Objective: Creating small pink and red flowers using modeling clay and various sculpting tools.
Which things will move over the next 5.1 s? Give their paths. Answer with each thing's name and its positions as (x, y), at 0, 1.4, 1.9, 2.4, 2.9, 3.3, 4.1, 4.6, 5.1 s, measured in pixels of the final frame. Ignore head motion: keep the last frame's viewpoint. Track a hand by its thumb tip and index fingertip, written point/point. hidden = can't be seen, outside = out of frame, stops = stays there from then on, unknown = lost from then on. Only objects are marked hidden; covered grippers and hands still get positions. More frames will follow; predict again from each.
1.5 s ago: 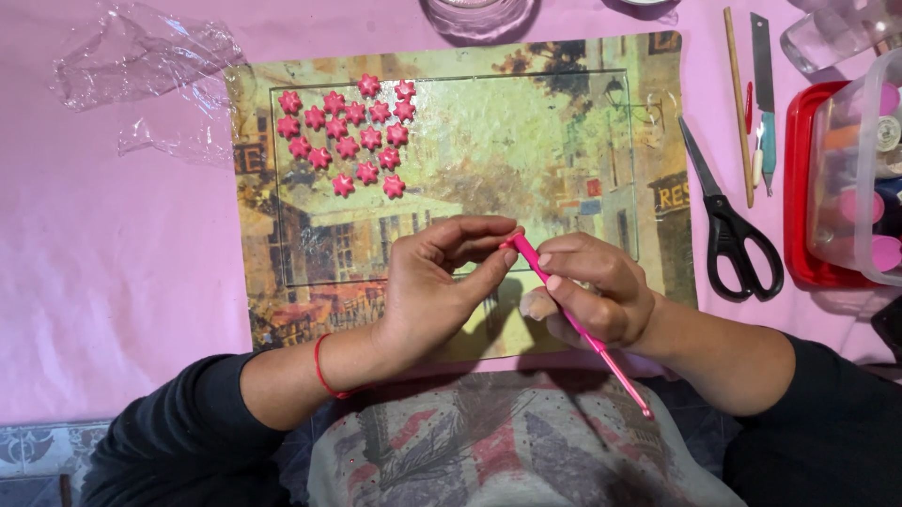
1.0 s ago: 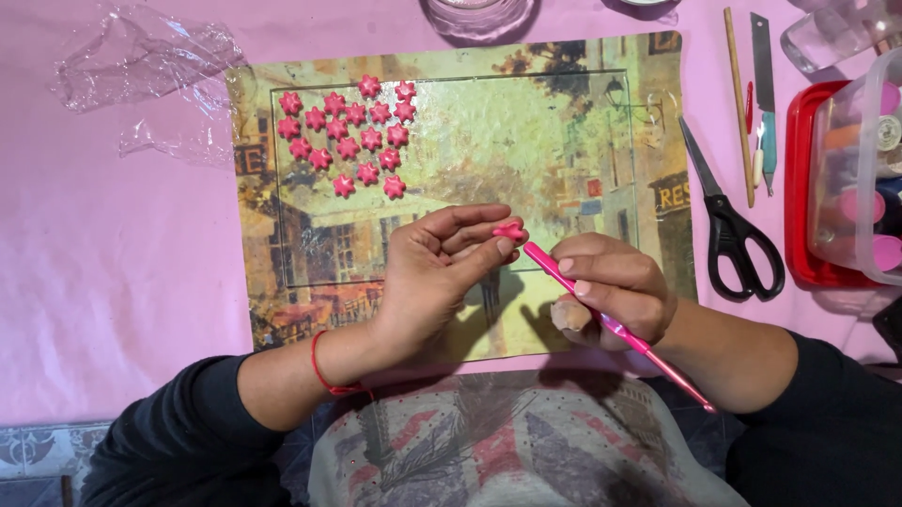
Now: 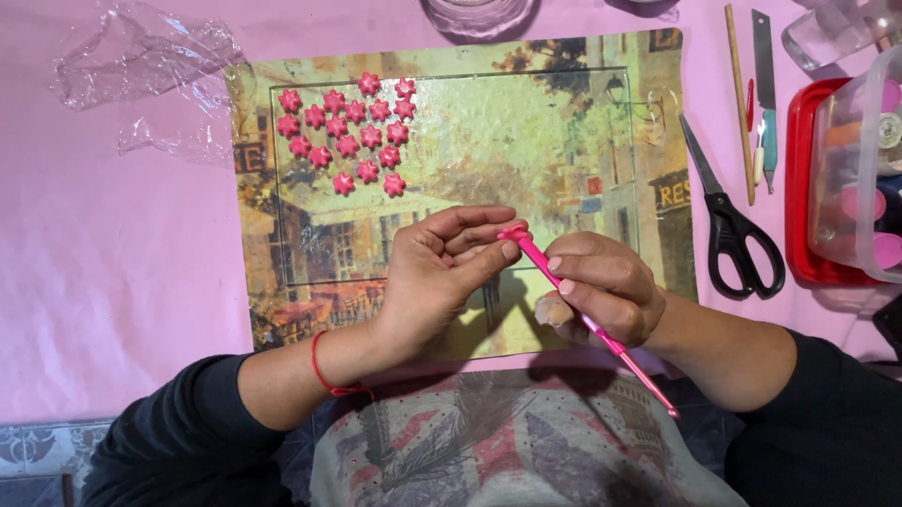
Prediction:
pink crochet hook: (596, 325) (618, 313) (617, 319) (610, 322) (599, 323) (590, 319) (574, 309) (620, 318) (605, 317)
left hand: (515, 246)/(505, 211) (503, 229)/(505, 211) (498, 226)/(491, 216) (502, 235)/(499, 224) (513, 245)/(513, 228) (516, 250)/(514, 229) (518, 254)/(514, 226) (511, 241)/(508, 225) (515, 246)/(511, 228)
right hand: (545, 311)/(561, 290) (561, 304)/(577, 276) (562, 310)/(573, 280) (556, 311)/(569, 284) (546, 312)/(556, 288) (540, 306)/(551, 284) (529, 288)/(538, 272) (564, 311)/(576, 281) (553, 307)/(567, 278)

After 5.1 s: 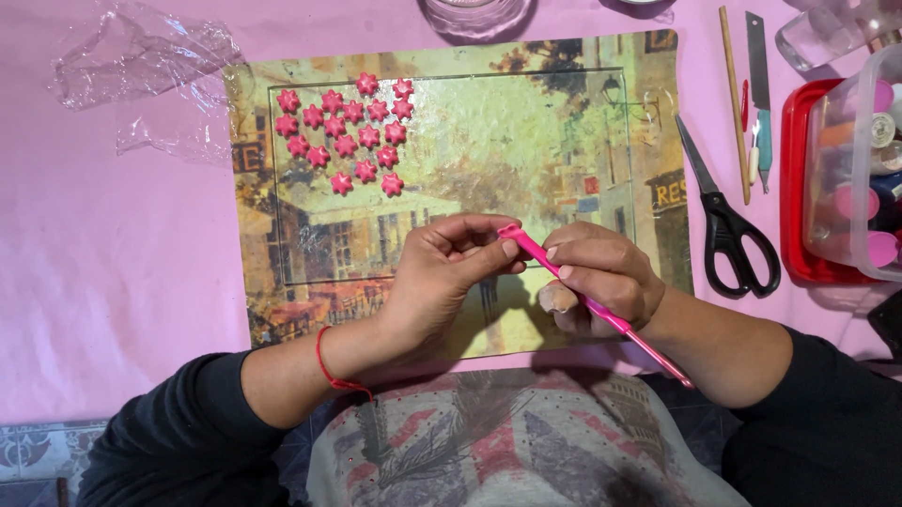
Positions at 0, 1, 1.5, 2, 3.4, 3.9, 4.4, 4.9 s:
pink crochet hook: (603, 310) (602, 297) (618, 308) (601, 297) (572, 302) (622, 306) (607, 305) (600, 306)
right hand: (552, 301)/(565, 272) (549, 291)/(555, 260) (562, 297)/(573, 269) (550, 292)/(560, 261) (526, 287)/(536, 265) (563, 295)/(575, 268) (552, 296)/(563, 268) (546, 293)/(557, 267)

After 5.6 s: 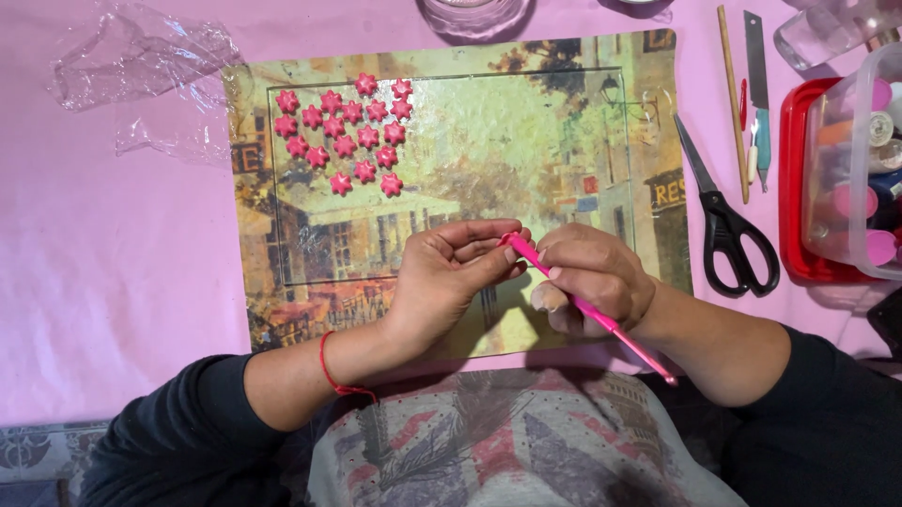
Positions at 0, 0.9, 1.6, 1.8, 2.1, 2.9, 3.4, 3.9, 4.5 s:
pink crochet hook: (591, 308) (577, 303) (648, 288) (633, 285) (628, 284) (646, 259) (624, 189) (569, 229) (576, 155)
left hand: (516, 251)/(512, 226) (521, 257)/(512, 224) (519, 244)/(515, 220) (513, 243)/(509, 222) (517, 247)/(508, 222) (498, 241)/(504, 227) (492, 216)/(492, 181) (495, 226)/(490, 222) (501, 232)/(476, 185)
right hand: (540, 298)/(550, 273) (532, 289)/(542, 266) (587, 286)/(594, 252) (571, 278)/(579, 248) (565, 274)/(572, 251) (584, 251)/(589, 233) (579, 195)/(564, 194) (536, 225)/(538, 205) (571, 168)/(553, 173)

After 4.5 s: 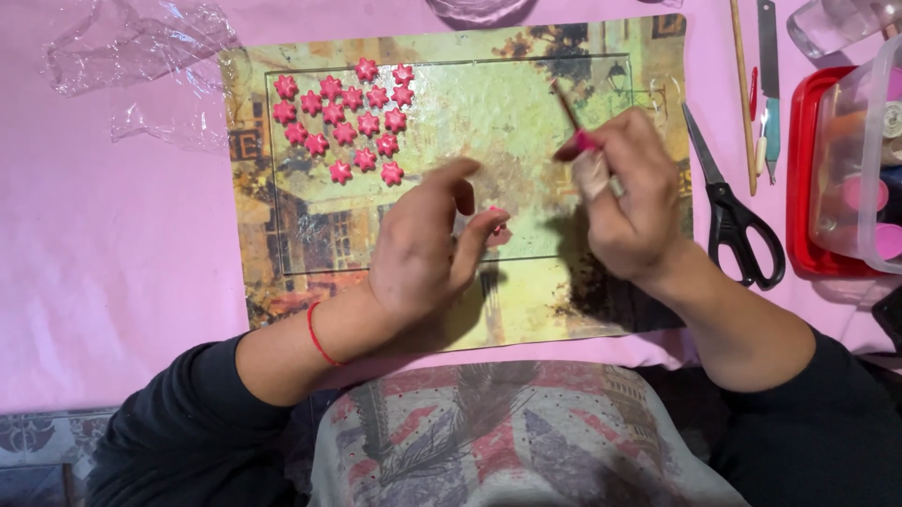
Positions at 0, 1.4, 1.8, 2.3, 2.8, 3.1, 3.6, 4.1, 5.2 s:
pink crochet hook: (582, 138) (720, 141) stops
long wooden stick: (743, 92) (788, 81) (754, 126) (683, 217) (646, 194) (605, 209) (589, 213) (578, 222) (560, 251)
left hand: (504, 217)/(479, 170) (512, 238)/(493, 235) (511, 230)/(491, 225) (504, 246)/(479, 238) (512, 245)/(493, 224) (527, 300)/(494, 310) stops
right hand: (577, 154)/(558, 159) (800, 65)/(819, 27) (840, 74)/(829, 18) (582, 205)/(568, 184) (550, 227)/(536, 210) (526, 230)/(520, 221) (519, 230)/(514, 224) (517, 232)/(512, 226) (520, 240)/(512, 233)

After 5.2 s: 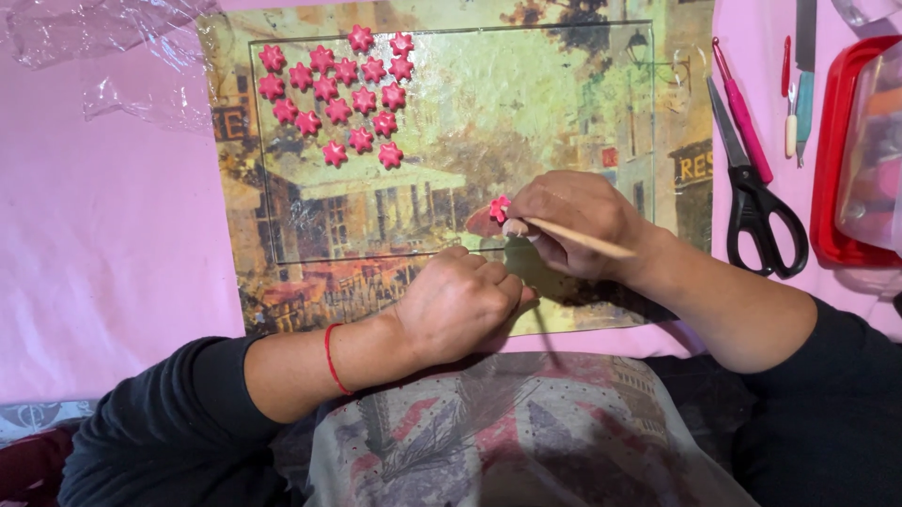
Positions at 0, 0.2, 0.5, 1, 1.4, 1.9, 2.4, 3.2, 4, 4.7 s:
small pink clay flower: (500, 210) (500, 210) (508, 209) (505, 217) (506, 212) (512, 192) (497, 201) (503, 206) (510, 206) (508, 200)
long wooden stick: (567, 234) (705, 195) (627, 98) (554, 89) (561, 90) (607, 74) (594, 78) (569, 82) (572, 83) (578, 79)
left hand: (525, 289)/(500, 295) (518, 249)/(489, 255) (516, 224)/(506, 190) (506, 207)/(495, 204) (494, 197)/(500, 191) (512, 216)/(512, 187) (490, 200)/(502, 187) (493, 211)/(502, 195) (493, 202)/(508, 194) (495, 192)/(504, 177)
right hand: (523, 220)/(514, 212) (567, 200)/(556, 187) (590, 125)/(574, 147) (518, 200)/(556, 179) (519, 197)/(558, 172) (528, 179)/(575, 179) (529, 189)/(575, 183) (519, 188)/(561, 186) stops

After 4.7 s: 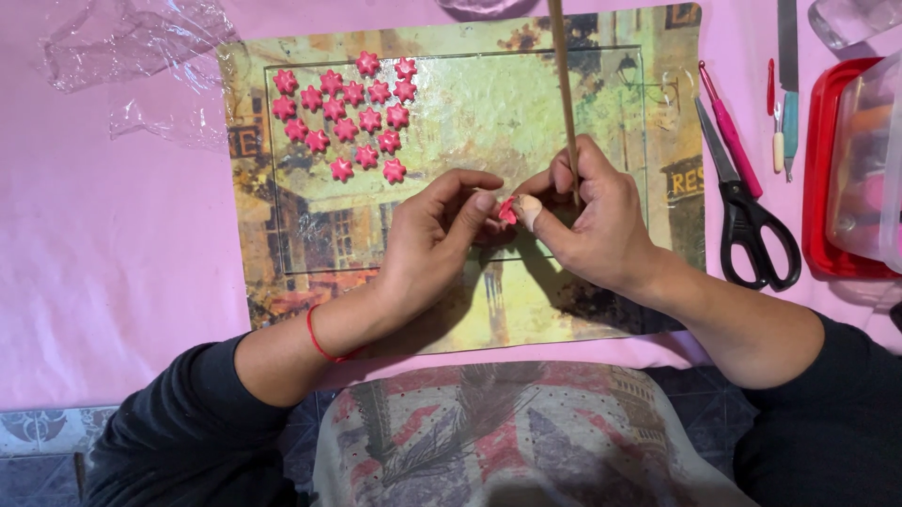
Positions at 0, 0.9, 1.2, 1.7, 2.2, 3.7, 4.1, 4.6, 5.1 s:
small pink clay flower: (507, 211) (487, 190) (488, 197) (495, 198) (497, 201) (502, 211) (511, 224) (514, 231) (515, 233)
long wooden stick: (567, 99) (652, 158) (644, 159) stops
flat metal blade: (786, 44) (786, 44) (786, 44) (786, 44) (783, 36) (575, 193) (577, 293) (577, 288) (571, 283)
left hand: (494, 204)/(503, 190) (489, 200)/(498, 188) (490, 202)/(497, 189) (495, 210)/(503, 195) (496, 213)/(504, 200) (500, 215)/(504, 208) (502, 223)/(510, 216) (504, 229)/(513, 225) (505, 232)/(514, 228)
right hand: (524, 200)/(560, 193) (679, 190)/(691, 173) (823, 77)/(827, 64) (851, 58)/(835, 36) (806, 49)/(808, 35) (569, 211)/(587, 182) (579, 314)/(588, 288) (577, 289)/(585, 282) (564, 277)/(580, 276)

